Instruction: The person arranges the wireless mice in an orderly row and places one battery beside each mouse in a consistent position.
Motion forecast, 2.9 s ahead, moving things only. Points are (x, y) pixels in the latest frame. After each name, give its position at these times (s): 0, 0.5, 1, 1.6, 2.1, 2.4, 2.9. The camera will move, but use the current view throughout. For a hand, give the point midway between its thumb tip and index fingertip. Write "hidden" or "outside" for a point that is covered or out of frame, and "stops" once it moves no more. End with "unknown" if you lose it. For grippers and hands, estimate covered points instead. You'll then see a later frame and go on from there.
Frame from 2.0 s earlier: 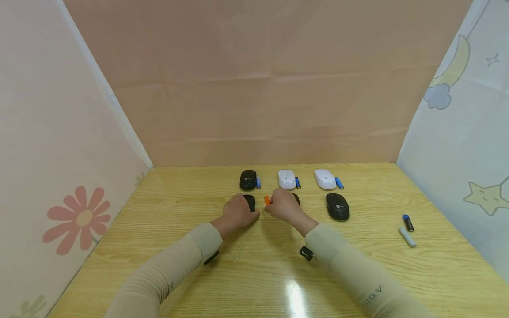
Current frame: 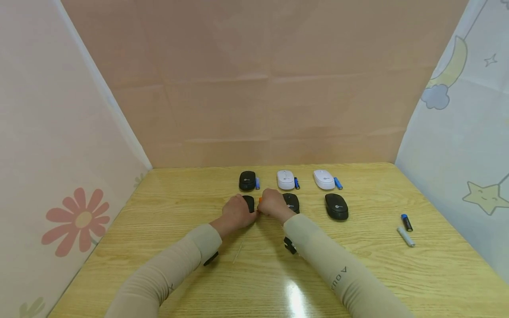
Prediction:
right hand: (266, 211) (266, 211) (266, 212) (265, 211) (266, 205) (270, 200) unknown

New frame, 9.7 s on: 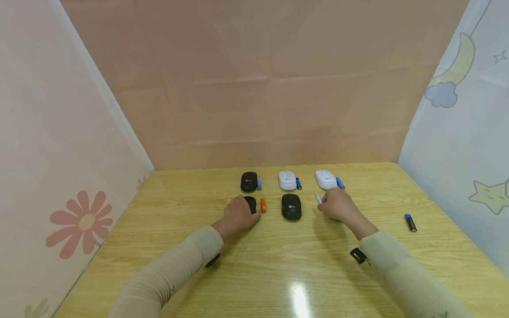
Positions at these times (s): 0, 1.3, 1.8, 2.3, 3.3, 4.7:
light gray battery: (320, 201) (305, 203) stops
right hand: (328, 211) (314, 209) stops

